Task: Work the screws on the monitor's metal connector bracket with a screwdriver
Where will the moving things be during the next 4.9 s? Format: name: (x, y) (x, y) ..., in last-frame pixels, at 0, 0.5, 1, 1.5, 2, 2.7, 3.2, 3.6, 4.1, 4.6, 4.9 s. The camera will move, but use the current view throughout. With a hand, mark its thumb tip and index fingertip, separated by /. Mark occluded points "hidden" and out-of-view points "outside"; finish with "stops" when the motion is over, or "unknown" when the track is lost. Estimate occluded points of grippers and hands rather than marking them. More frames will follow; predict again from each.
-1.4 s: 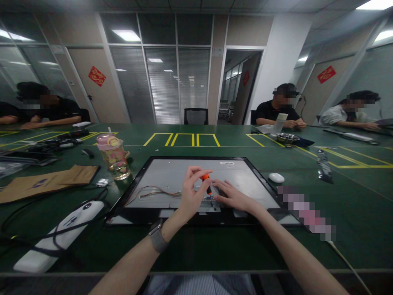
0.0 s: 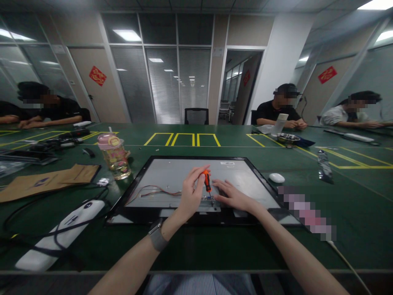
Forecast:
left hand: (204, 176)/(211, 167) (205, 176)/(209, 167) (204, 174)/(208, 171) (202, 173)/(209, 167) (206, 175)/(210, 168) (206, 176)/(213, 169) (202, 175)/(210, 167) (204, 175)/(209, 174) (207, 176)/(206, 174) (206, 175)/(208, 173) (201, 172)/(208, 169)

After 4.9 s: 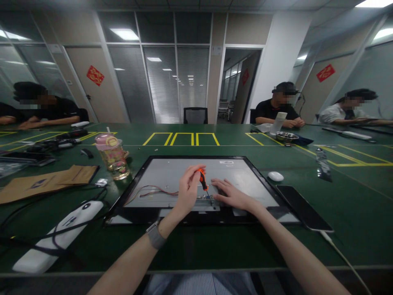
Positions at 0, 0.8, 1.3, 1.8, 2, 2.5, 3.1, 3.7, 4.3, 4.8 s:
left hand: (200, 172)/(206, 168) (207, 176)/(209, 170) (206, 176)/(207, 173) (208, 177)/(208, 174) (208, 177)/(208, 172) (206, 175)/(209, 170) (204, 174)/(208, 168) (202, 173)/(208, 171) (199, 172)/(205, 164) (205, 175)/(206, 170)

